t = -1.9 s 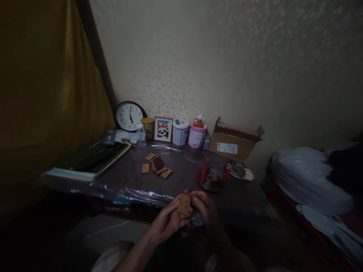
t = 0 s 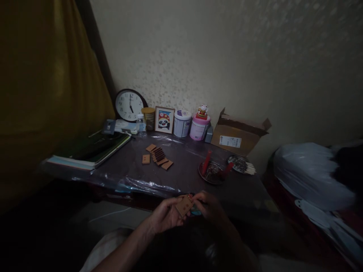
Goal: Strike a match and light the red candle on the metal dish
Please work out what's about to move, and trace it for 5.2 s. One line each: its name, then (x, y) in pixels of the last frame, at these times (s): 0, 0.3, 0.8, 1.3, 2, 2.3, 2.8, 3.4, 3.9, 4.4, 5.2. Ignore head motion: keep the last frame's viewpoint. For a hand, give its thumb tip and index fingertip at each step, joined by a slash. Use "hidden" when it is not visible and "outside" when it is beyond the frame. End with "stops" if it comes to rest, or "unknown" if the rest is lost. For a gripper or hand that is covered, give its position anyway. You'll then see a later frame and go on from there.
small brown matchbox: (184, 206) (184, 209) (183, 210) (181, 208) (180, 210) (180, 211) (180, 211) (182, 211) (182, 213) (182, 213) (183, 217)
left hand: (181, 199)/(191, 199) (181, 201)/(191, 202) (181, 200)/(190, 207) (180, 200)/(188, 208) (179, 201)/(188, 211) (180, 202)/(189, 210) (180, 202)/(189, 206) (184, 204)/(191, 202) (183, 208)/(191, 203) (184, 207)/(191, 203) (185, 212)/(192, 211)
right hand: (195, 200)/(193, 202) (195, 203)/(192, 205) (194, 206)/(192, 208) (192, 207)/(191, 211) (192, 208)/(189, 211) (191, 209)/(188, 211) (194, 205)/(191, 207) (193, 205)/(189, 205) (192, 206)/(191, 209) (192, 205)/(188, 206) (192, 210)/(191, 211)

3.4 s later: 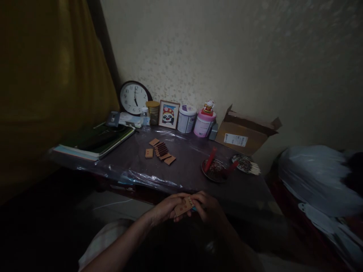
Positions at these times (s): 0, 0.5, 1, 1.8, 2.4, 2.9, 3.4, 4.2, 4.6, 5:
small brown matchbox: (183, 207) (184, 208) (183, 208) (185, 212) (185, 214) (186, 213) (185, 202) (184, 195) (184, 195) (184, 191)
left hand: (185, 200)/(193, 199) (185, 204)/(193, 200) (185, 203)/(193, 199) (187, 207)/(194, 208) (191, 208)/(194, 213) (188, 208)/(194, 209) (186, 200)/(192, 190) (186, 191)/(185, 179) (186, 190)/(185, 179) (185, 187)/(183, 178)
right hand: (195, 201)/(190, 201) (194, 202)/(192, 205) (194, 202)/(190, 202) (194, 206)/(192, 207) (194, 210)/(193, 210) (195, 207)/(194, 209) (204, 195)/(199, 193) (198, 197)/(200, 197) (197, 195)/(196, 199) (194, 200)/(193, 203)

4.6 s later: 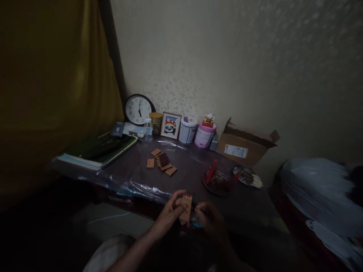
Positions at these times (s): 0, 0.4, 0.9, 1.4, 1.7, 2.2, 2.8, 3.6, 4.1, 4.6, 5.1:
small brown matchbox: (185, 209) (185, 204) (184, 204) (185, 204) (185, 205) (186, 205) (187, 205) (189, 205) (191, 203) stops
wooden match: (196, 205) hidden hidden hidden hidden hidden hidden (205, 212) (207, 211) (206, 211) (205, 208)
left hand: (188, 203)/(186, 192) (187, 200)/(184, 190) (187, 199)/(183, 191) (186, 199)/(183, 191) (187, 199)/(184, 196) (184, 196)/(183, 196) (186, 198)/(184, 198) (187, 200)/(187, 199) (192, 208)/(193, 201) (192, 210)/(191, 199) (192, 209)/(190, 199)
right hand: (198, 209)/(198, 213) (196, 215)/(195, 218) (193, 216)/(192, 219) (193, 215)/(192, 218) (193, 214)/(193, 217) (195, 210)/(196, 213) (195, 209)/(196, 213) (197, 207)/(197, 211) stops

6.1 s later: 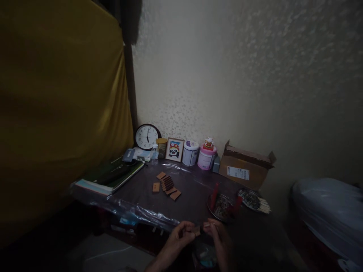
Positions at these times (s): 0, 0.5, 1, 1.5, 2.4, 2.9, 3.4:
small brown matchbox: (195, 230) (187, 256) (188, 259) (190, 263) (190, 263) (187, 261) (183, 259)
wooden match: (205, 227) (208, 231) (218, 254) (213, 252) (200, 259) (202, 254) (209, 250)
left hand: (194, 234)/(194, 228) (184, 257)/(187, 252) unknown
right hand: (211, 223)/(208, 222) (215, 234)/(209, 229) (221, 258)/(216, 250) (219, 259)/(213, 253) outside/(202, 263) (209, 269)/(201, 259) (215, 264)/(209, 257)

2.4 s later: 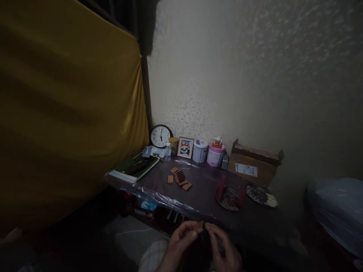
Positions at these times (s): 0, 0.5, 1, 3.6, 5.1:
small brown matchbox: (199, 228) (197, 226) (194, 225) (178, 233) (177, 233)
wooden match: (206, 227) (208, 223) (213, 220) hidden (230, 181)
left hand: (195, 232)/(197, 226) (193, 228)/(194, 222) (192, 224)/(193, 219) (170, 233)/(177, 226) (170, 233)/(176, 227)
right hand: (213, 237)/(208, 229) (212, 232)/(207, 226) (217, 229)/(213, 224) unknown

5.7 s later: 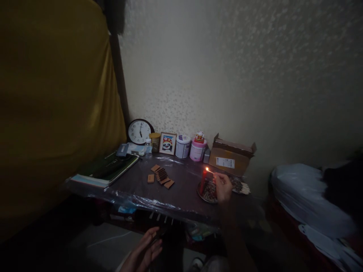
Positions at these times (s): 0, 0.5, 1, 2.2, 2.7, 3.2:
wooden match: (210, 172) (209, 171) (208, 171) (210, 171) (236, 174) (252, 192)
right hand: (215, 173)/(216, 175) (213, 172)/(213, 174) (212, 172)/(213, 174) (213, 171)/(214, 174) (250, 171)/(249, 179) (256, 192)/(258, 194)

